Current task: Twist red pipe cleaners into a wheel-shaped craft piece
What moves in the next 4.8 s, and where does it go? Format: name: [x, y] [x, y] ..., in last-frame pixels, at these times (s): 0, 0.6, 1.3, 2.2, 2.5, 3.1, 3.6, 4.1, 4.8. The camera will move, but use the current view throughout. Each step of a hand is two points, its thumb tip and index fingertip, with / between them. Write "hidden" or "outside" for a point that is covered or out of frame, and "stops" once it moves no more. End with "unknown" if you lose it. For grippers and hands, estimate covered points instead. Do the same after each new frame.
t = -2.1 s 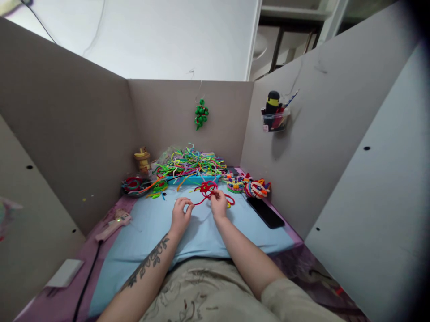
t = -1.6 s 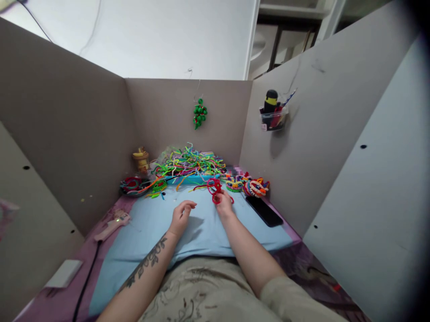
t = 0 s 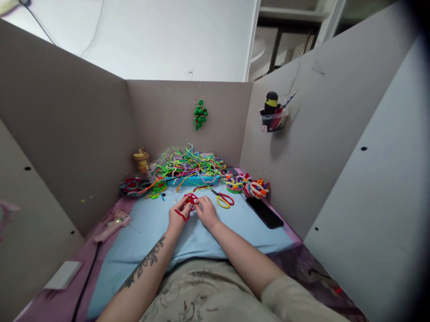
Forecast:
left hand: [191, 204]/[190, 197] [193, 206]/[193, 198] [193, 207]/[190, 198] [189, 205]/[185, 195] [189, 204]/[182, 192] [194, 207]/[193, 206] [193, 207]/[185, 197] [191, 208]/[190, 201] [191, 207]/[193, 204]
right hand: [196, 205]/[194, 206] [197, 204]/[195, 204] [199, 203]/[197, 206] [195, 207]/[192, 208] [196, 206]/[195, 199] [198, 205]/[200, 196] [200, 205]/[197, 205] stops

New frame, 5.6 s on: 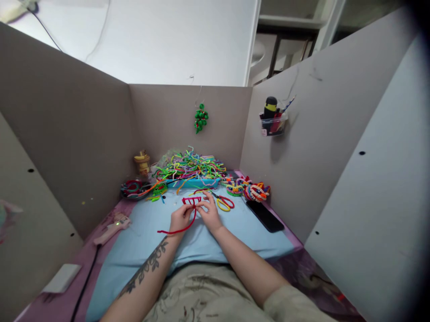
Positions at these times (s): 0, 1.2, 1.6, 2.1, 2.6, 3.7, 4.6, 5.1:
red pipe cleaner wheel: [192, 203] [190, 198] [192, 201] [193, 199] [196, 207] [194, 219] [193, 218] [192, 210]
left hand: [193, 209]/[194, 207] [193, 207]/[191, 202] [194, 208]/[194, 207] [193, 209]/[196, 208] [179, 204]/[177, 198] [196, 215]/[196, 219] [195, 213]/[193, 219] [193, 208]/[191, 205]
right hand: [198, 206]/[196, 206] [200, 206]/[199, 200] [196, 206]/[195, 205] [200, 203]/[199, 202] [198, 204]/[198, 205] [199, 215]/[201, 217] [198, 214]/[200, 218] [197, 207]/[195, 208]

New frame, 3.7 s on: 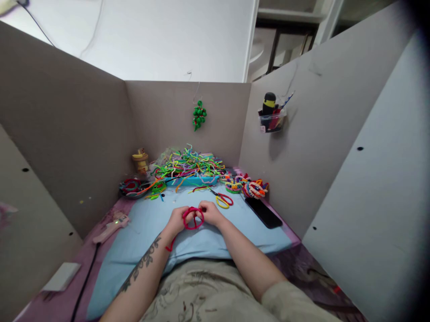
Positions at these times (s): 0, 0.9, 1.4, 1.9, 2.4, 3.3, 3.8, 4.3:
red pipe cleaner wheel: [193, 217] [192, 216] [191, 208] [192, 208] [191, 208] [190, 207] [191, 209] [187, 206]
left hand: [195, 213]/[194, 217] [194, 211]/[192, 217] [192, 207]/[190, 204] [189, 207]/[190, 204] [188, 207]/[189, 208] [186, 207]/[188, 203] [187, 209]/[190, 205] [180, 206]/[182, 199]
right hand: [198, 214]/[200, 215] [197, 213]/[199, 216] [196, 206]/[194, 207] [196, 208]/[194, 206] [194, 206]/[194, 209] [194, 206]/[193, 201] [195, 209]/[192, 207] [191, 209]/[194, 200]

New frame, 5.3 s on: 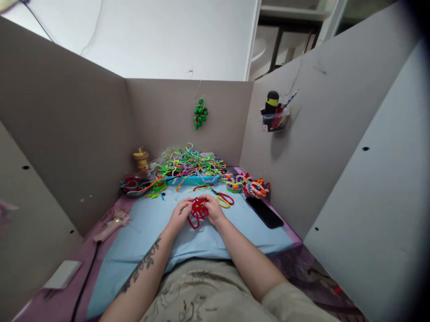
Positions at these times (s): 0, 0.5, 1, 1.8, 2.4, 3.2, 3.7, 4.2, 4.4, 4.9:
red pipe cleaner wheel: [198, 211] [199, 211] [189, 205] [191, 204] [192, 205] [191, 202] [189, 199] [183, 194] [180, 195] [190, 202]
left hand: [192, 204]/[195, 208] [195, 207]/[197, 211] [183, 201]/[186, 202] [196, 209]/[195, 211] [197, 210]/[198, 204] [192, 207]/[187, 197] [189, 204]/[185, 196] [182, 199]/[177, 193] [181, 200]/[176, 194] [185, 202]/[184, 198]
right hand: [202, 205]/[199, 199] [205, 204]/[201, 197] [190, 210]/[194, 204] [198, 205]/[194, 204] [199, 202]/[197, 205] [198, 204]/[194, 205] [200, 203]/[199, 201] [199, 207]/[198, 208] [202, 201]/[200, 203] [200, 200]/[197, 200]

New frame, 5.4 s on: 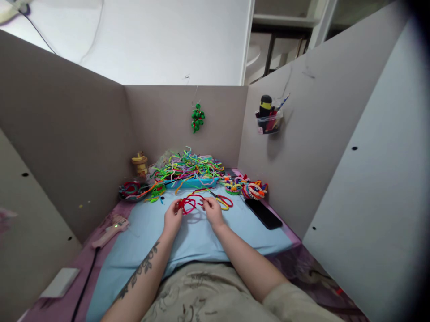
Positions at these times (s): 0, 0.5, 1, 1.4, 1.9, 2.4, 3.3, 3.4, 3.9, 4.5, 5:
red pipe cleaner wheel: [187, 206] [193, 209] [193, 208] [192, 204] [188, 202] [189, 205] [190, 203] [187, 205] [188, 201] [190, 201] [204, 193]
left hand: [182, 209]/[182, 200] [186, 211]/[189, 202] [190, 208]/[189, 199] [194, 211]/[191, 211] [190, 209]/[189, 206] [188, 210]/[192, 206] [190, 211]/[191, 204] [189, 215]/[192, 205] [189, 210]/[188, 204] [189, 208]/[189, 210] [189, 210]/[188, 215]
right hand: [204, 200]/[201, 201] [198, 203]/[196, 203] [200, 205]/[201, 203] [197, 205]/[199, 204] [200, 206]/[200, 200] [195, 211]/[191, 211] [196, 210]/[193, 209] [191, 214]/[188, 213] [195, 208]/[194, 207] [198, 205]/[198, 206] [212, 197]/[213, 198]

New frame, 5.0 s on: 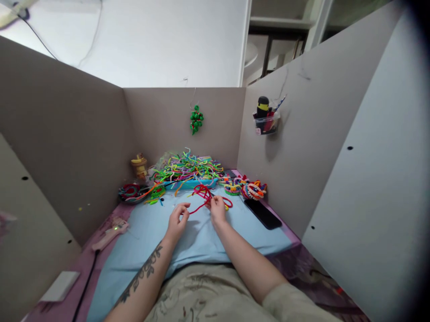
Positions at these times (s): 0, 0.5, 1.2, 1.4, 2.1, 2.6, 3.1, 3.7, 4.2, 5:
red pipe cleaner wheel: [204, 194] [192, 212] [195, 213] [195, 217] [191, 212] [191, 212] [190, 210] [189, 211] [190, 213] [182, 210]
left hand: [188, 211]/[188, 217] [180, 203]/[180, 202] [193, 213]/[193, 208] [194, 217]/[195, 208] [191, 211]/[188, 205] [192, 212]/[186, 204] [190, 213]/[186, 205] [192, 215]/[188, 206] [194, 215]/[189, 207] [183, 208]/[174, 204]
right hand: [211, 199]/[213, 200] [202, 205]/[200, 206] [204, 203]/[202, 200] [204, 203]/[201, 203] [194, 213]/[191, 212] [196, 210]/[192, 209] [196, 212]/[190, 212] [196, 212]/[193, 213] [199, 209]/[195, 208] [203, 206]/[200, 209]

